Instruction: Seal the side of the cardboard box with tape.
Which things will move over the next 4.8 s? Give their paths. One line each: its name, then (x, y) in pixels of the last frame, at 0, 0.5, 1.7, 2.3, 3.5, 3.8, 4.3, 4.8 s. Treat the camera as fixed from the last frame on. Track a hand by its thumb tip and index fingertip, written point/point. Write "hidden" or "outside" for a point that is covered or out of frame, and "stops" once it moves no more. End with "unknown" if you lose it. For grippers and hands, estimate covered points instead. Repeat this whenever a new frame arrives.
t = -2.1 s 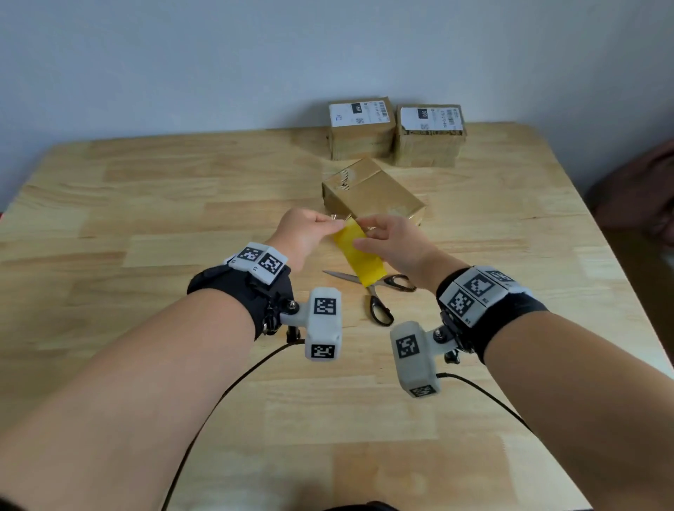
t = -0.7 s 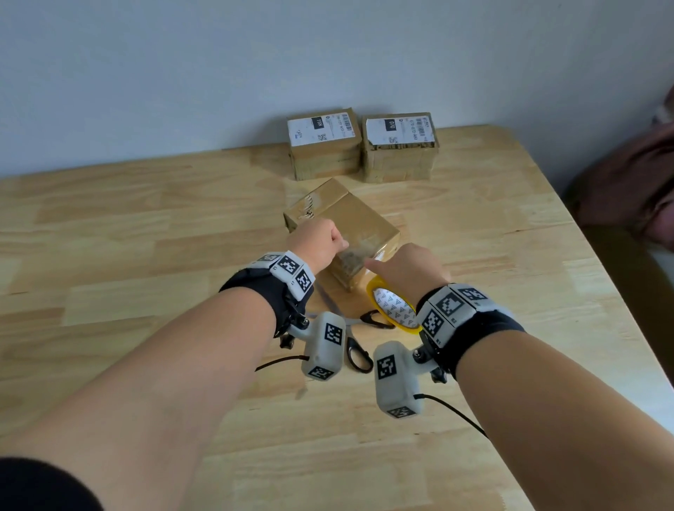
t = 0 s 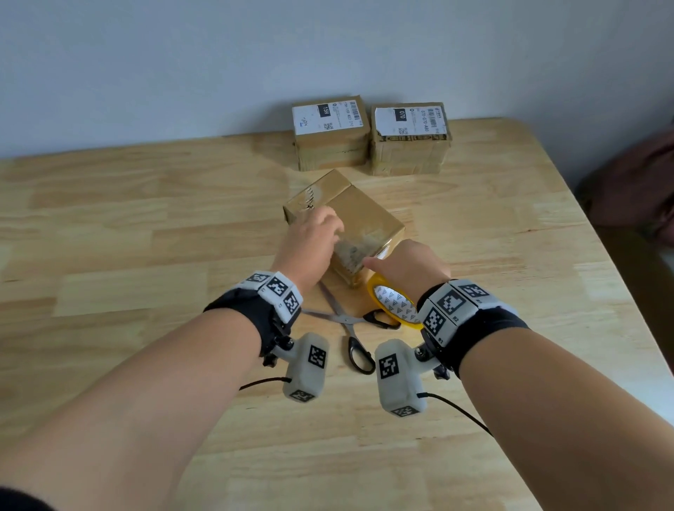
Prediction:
yellow tape roll: (396, 301) (355, 261) (365, 271) (361, 275) (279, 277) (274, 278) (279, 258) (279, 265)
plain cardboard box: (344, 223) (294, 201) (299, 197) (314, 204) (348, 224) (360, 225) (366, 226) (368, 226)
left hand: (336, 236)/(340, 223) (318, 230)/(310, 209) (325, 230)/(314, 197) (306, 217)/(303, 227) (289, 244)/(283, 246) (286, 241)/(282, 247) (284, 247)/(277, 252) (295, 243)/(284, 242)
right hand: (367, 257)/(396, 273) (345, 230)/(367, 247) (351, 231)/(365, 252) (351, 253)/(353, 254) (310, 237)/(329, 223) (301, 234)/(306, 223) (311, 240)/(325, 216) (316, 222)/(321, 204)

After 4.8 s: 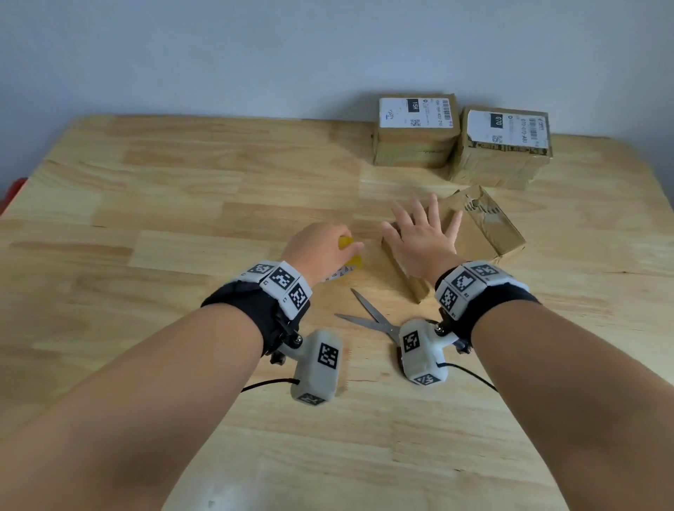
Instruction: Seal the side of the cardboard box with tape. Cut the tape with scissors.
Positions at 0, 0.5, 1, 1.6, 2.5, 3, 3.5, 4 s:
yellow tape roll: (342, 259) (340, 263) (337, 276) (336, 296) (329, 299) (327, 304) (325, 307) (323, 316)
plain cardboard box: (455, 238) (398, 313) stops
black-handled scissors: (391, 330) (391, 330) (395, 328) (428, 336) (401, 318) (398, 312) (396, 310) (398, 320)
left hand: (363, 239)/(350, 237) (364, 267)/(351, 241) (363, 269)/(345, 245) (357, 258)/(341, 273) (352, 274)/(346, 272) (345, 276)/(341, 275) (341, 276)/(338, 274) (337, 283)/(335, 288)
right hand: (387, 222)/(393, 203) (409, 316)/(410, 311) (406, 357)/(415, 327) (412, 349)/(426, 357) (388, 327)/(390, 335) (384, 323)/(398, 333) (381, 320)/(399, 334) (382, 338)/(395, 341)

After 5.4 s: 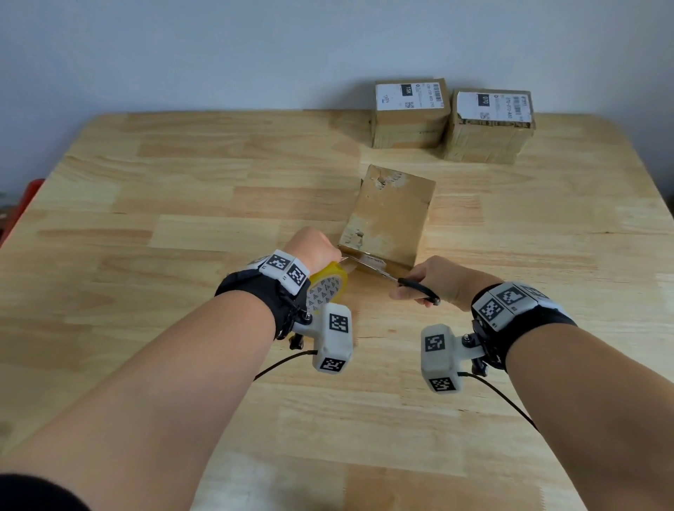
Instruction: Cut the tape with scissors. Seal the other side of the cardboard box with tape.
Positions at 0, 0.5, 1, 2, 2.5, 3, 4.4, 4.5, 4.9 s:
yellow tape roll: (325, 286) (343, 280) (373, 268) (396, 250) (366, 240) (362, 208) (380, 297) (380, 294) (373, 239)
plain cardboard box: (388, 221) (388, 221) (388, 221) (388, 221) (449, 202) (438, 194) (441, 205) stops
black-handled scissors: (398, 280) (404, 275) (422, 269) (421, 293) (404, 289) stops
left hand: (339, 257)/(335, 263) (356, 252)/(355, 255) (378, 246)/(377, 249) (383, 244)/(375, 249) (361, 228)/(355, 235) (358, 223)/(354, 229) (383, 226)/(377, 231) (382, 224)/(373, 232) (376, 234)/(380, 208)
right hand: (386, 293)/(409, 302) (396, 274)/(397, 298) (412, 278)/(422, 296) (421, 322)/(428, 283) (404, 239)/(405, 235) (396, 241)/(386, 198) (402, 229)/(397, 229) (400, 231)/(394, 226) (387, 229)/(387, 230)

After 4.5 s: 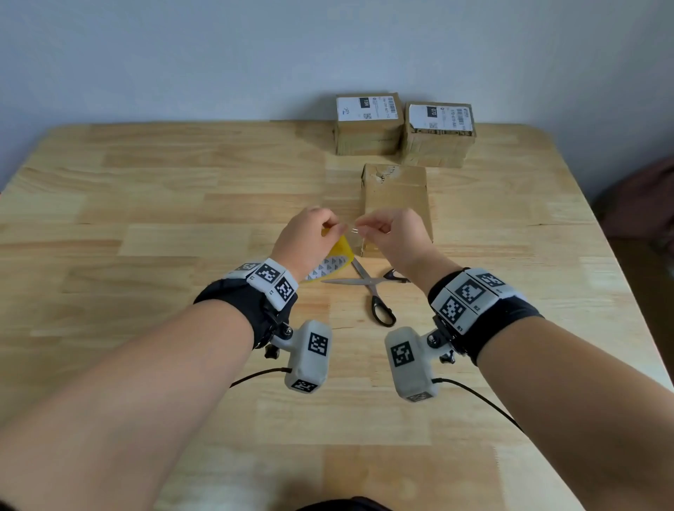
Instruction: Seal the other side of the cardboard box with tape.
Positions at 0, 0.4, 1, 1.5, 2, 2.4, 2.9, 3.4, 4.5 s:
yellow tape roll: (330, 259) (322, 218) (288, 208) (323, 182) (323, 182) (302, 208) (347, 195) (353, 216) (348, 178)
plain cardboard box: (396, 204) (396, 204) (394, 199) (381, 199) (387, 190) stops
left hand: (345, 221)/(338, 229) (340, 231)/(342, 207) (310, 259)/(306, 249) (346, 216)/(348, 195) (366, 225)/(357, 221) (326, 255)/(293, 229) (331, 233)/(332, 228) (343, 238)/(343, 231) (343, 199)/(322, 221)
right hand: (361, 227)/(356, 223) (350, 226)/(350, 227) (360, 228)/(400, 203) (406, 233)/(381, 200) (391, 203)/(395, 190) (383, 212)/(389, 192) (354, 216)/(365, 208) (349, 226)/(356, 233) (388, 189)/(392, 196)

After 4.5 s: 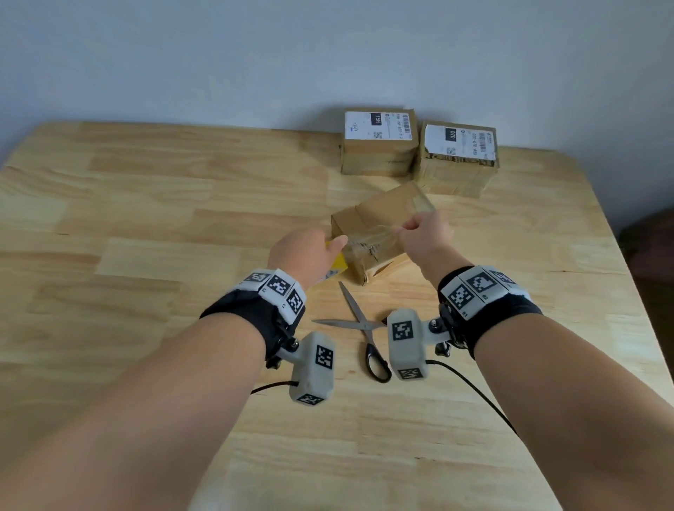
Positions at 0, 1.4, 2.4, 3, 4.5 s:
yellow tape roll: (333, 263) (331, 265) (313, 253) (315, 253) (327, 354)
plain cardboard box: (381, 231) (396, 227) (402, 219) (402, 220) (396, 239)
left hand: (341, 236)/(315, 260) (337, 240)/(317, 257) (341, 244)/(320, 256) (343, 238)/(317, 253) (339, 269)/(327, 273)
right hand: (393, 226)/(397, 233) (366, 247)/(379, 220) (363, 243)/(379, 210) (361, 248)/(376, 215) (374, 363)/(385, 326)

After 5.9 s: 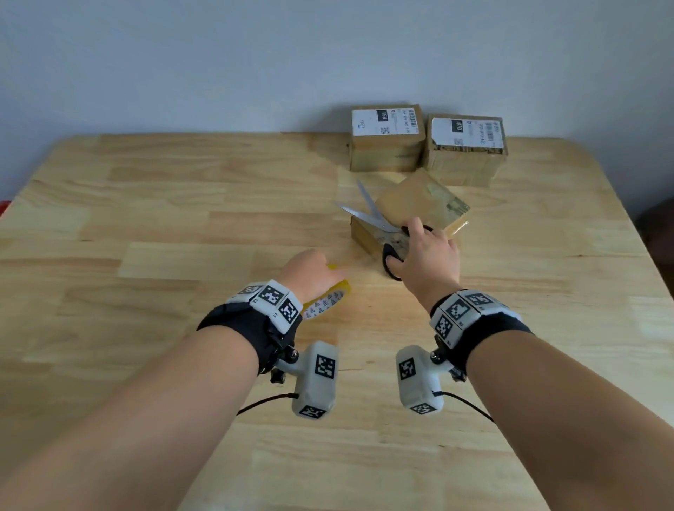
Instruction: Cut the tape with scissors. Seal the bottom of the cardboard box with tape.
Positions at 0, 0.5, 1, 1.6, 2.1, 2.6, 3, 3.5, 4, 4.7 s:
yellow tape roll: (325, 296) (333, 295) (332, 297) (332, 301) (333, 304) (321, 297) (335, 298) (327, 304) (340, 280) (333, 289)
plain cardboard box: (412, 215) (412, 243) (412, 243) (412, 243) (412, 243) (412, 243) (412, 243) (412, 243) (412, 243) (401, 232)
black-handled scissors: (390, 230) (418, 279) (415, 318) (398, 305) (399, 310) (411, 308) (407, 314) (399, 331) (387, 331) (387, 331)
left hand: (347, 271)/(321, 276) (346, 264)/(338, 271) (345, 272)/(337, 274) (352, 276)/(343, 282) (350, 280)/(344, 283) (341, 275)/(326, 285) (356, 281)/(342, 287) (352, 290)/(341, 292) (355, 265)/(346, 268) (347, 269)/(339, 274)
right hand: (388, 249)/(406, 231) (404, 296)/(418, 286) (399, 320)/(418, 335) (383, 310)/(398, 316) (383, 316)/(400, 322) (397, 323)/(416, 320) (389, 338)/(412, 324) (388, 368)/(415, 331) (405, 316)/(412, 305) (380, 283)/(389, 230)

